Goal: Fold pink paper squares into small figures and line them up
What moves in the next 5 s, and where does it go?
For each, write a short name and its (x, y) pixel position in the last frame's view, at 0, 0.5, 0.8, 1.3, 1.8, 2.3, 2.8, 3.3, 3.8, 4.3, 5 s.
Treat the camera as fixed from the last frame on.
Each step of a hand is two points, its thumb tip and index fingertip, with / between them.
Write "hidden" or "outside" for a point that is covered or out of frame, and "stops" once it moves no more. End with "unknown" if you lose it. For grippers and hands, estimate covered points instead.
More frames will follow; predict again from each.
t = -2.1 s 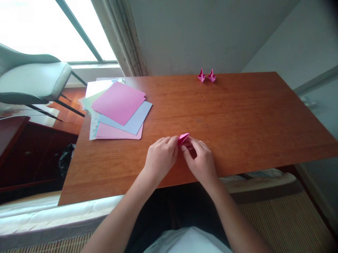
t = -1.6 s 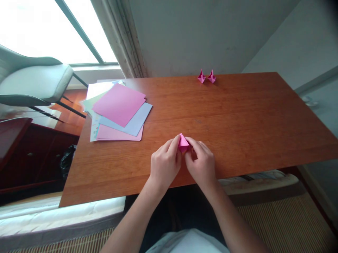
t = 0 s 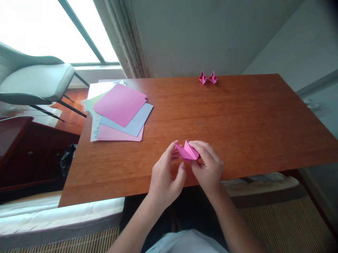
folded pink paper figure: (187, 151) (185, 158) (184, 161) (180, 157) (182, 158) (183, 158) (184, 158) (183, 156) (177, 151) (178, 151) (188, 161)
left hand: (185, 163)/(180, 144) (178, 164)/(183, 147) (179, 161)/(187, 150) (187, 159)/(184, 149) (188, 159)/(185, 150) (188, 161)/(187, 151) (193, 162)/(188, 157) (191, 161)/(186, 160) (185, 154)/(182, 156) (184, 154)/(184, 151) (183, 160)/(189, 156)
right hand: (195, 153)/(186, 146) (190, 158)/(180, 148) (191, 160)/(178, 154) (190, 163)/(177, 154) (188, 153)/(184, 148) (188, 155)/(186, 151) (189, 153)/(187, 151) (193, 151)/(189, 153) (190, 158)/(189, 163) (192, 162)/(186, 157) (196, 153)/(193, 149)

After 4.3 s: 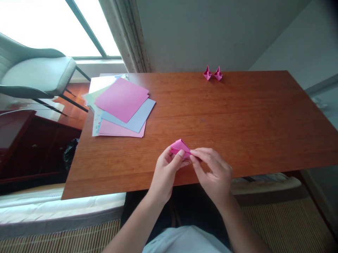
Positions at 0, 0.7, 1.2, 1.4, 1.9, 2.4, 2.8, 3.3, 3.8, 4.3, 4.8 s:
folded pink paper figure: (180, 148) (191, 158) (190, 157) (189, 158) (186, 162) (185, 149) (184, 152) (187, 159) (189, 160) (189, 159) (188, 156)
left hand: (186, 151)/(186, 148) (185, 157)/(191, 153) (185, 155)/(188, 152) (186, 155)/(189, 152) (184, 156)/(188, 158) (195, 156)/(192, 157) (190, 156)/(187, 160) (193, 164)/(186, 173) (194, 163)/(188, 171) (194, 163)/(189, 169) (189, 153)/(188, 164)
right hand: (194, 159)/(188, 154) (199, 151)/(196, 146) (196, 150)/(193, 147) (195, 149)/(193, 150) (192, 156)/(192, 161) (195, 152)/(193, 155) (190, 161)/(188, 167) (184, 157)/(188, 157) (190, 155)/(189, 152) (192, 148)/(192, 154) (191, 147)/(188, 152)

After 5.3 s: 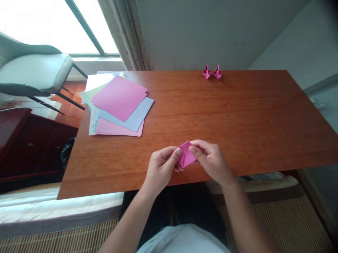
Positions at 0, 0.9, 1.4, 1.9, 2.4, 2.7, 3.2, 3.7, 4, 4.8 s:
folded pink paper figure: (186, 155) (185, 155) (185, 153) (184, 152) (183, 151) (184, 151) (184, 150) (183, 147) (183, 149) (181, 150)
left hand: (184, 150)/(187, 158) (193, 160)/(189, 164) (183, 153)/(183, 152) (180, 150)/(181, 152) (182, 147)/(181, 145) (181, 146)/(179, 139) (181, 147)/(181, 140) (177, 151)/(181, 142) (177, 157)/(183, 151) (177, 155)/(180, 154)
right hand: (189, 148)/(184, 152) (186, 150)/(183, 152) (189, 150)/(186, 150) (191, 147)/(187, 145) (193, 147)/(189, 144) (193, 155)/(187, 148) (195, 154)/(187, 153) (195, 153)/(186, 152) (194, 154)/(185, 153) (187, 153)/(179, 149)

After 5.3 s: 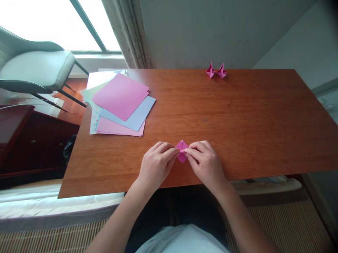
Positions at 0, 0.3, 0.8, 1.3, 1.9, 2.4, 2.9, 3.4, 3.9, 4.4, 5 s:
left hand: (177, 154)/(180, 153) (176, 154)/(180, 151) (178, 158)/(183, 155) (178, 158)/(182, 157) (179, 161)/(184, 157) (180, 154)/(184, 155) (178, 151)/(182, 143) stops
right hand: (186, 153)/(182, 153) (187, 154)/(182, 154) (187, 156)/(181, 153) (187, 157)/(182, 157) (189, 158)/(182, 157) (189, 155)/(185, 154) (189, 150)/(188, 152) (188, 148)/(188, 152) (187, 148)/(188, 152) (188, 147)/(188, 151) (193, 151)/(187, 150)

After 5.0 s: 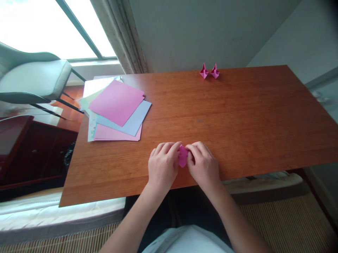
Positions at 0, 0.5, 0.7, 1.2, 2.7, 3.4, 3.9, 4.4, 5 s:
left hand: (177, 151)/(180, 144) (177, 151)/(181, 145) (178, 152)/(182, 146) (178, 153)/(182, 146) (177, 154)/(178, 146) (175, 156)/(177, 155) (173, 158)/(175, 158) (172, 157)/(174, 158) (184, 156)/(180, 158)
right hand: (191, 152)/(185, 151) (184, 150)/(185, 145) (184, 151)/(183, 143) (183, 151)/(183, 143) (184, 151)/(186, 154) (181, 155)/(178, 154) (184, 153)/(183, 153) (184, 154)/(183, 154) (190, 152)/(188, 151)

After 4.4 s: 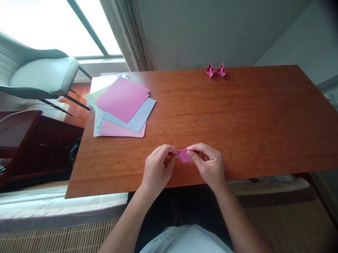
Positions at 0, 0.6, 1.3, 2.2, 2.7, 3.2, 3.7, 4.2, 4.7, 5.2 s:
folded pink paper figure: (184, 155) (189, 155) (189, 156) (187, 157) (187, 150) (180, 155) (184, 154) (185, 151) (185, 151) (184, 149)
left hand: (176, 154)/(177, 156) (188, 154)/(184, 156) (186, 155)/(182, 158) (183, 154)/(181, 161) (180, 160)/(186, 148) (177, 155)/(180, 151) (178, 151)/(183, 144) (178, 159)/(185, 154) (180, 160)/(184, 156) (179, 151)/(181, 151)
right hand: (188, 152)/(187, 152) (194, 150)/(192, 149) (193, 151)/(192, 151) (191, 151)/(190, 150) (193, 148)/(191, 147) (196, 154)/(190, 150) (195, 158)/(184, 155) (193, 155)/(184, 153) (193, 156)/(185, 155) (190, 149)/(187, 153)

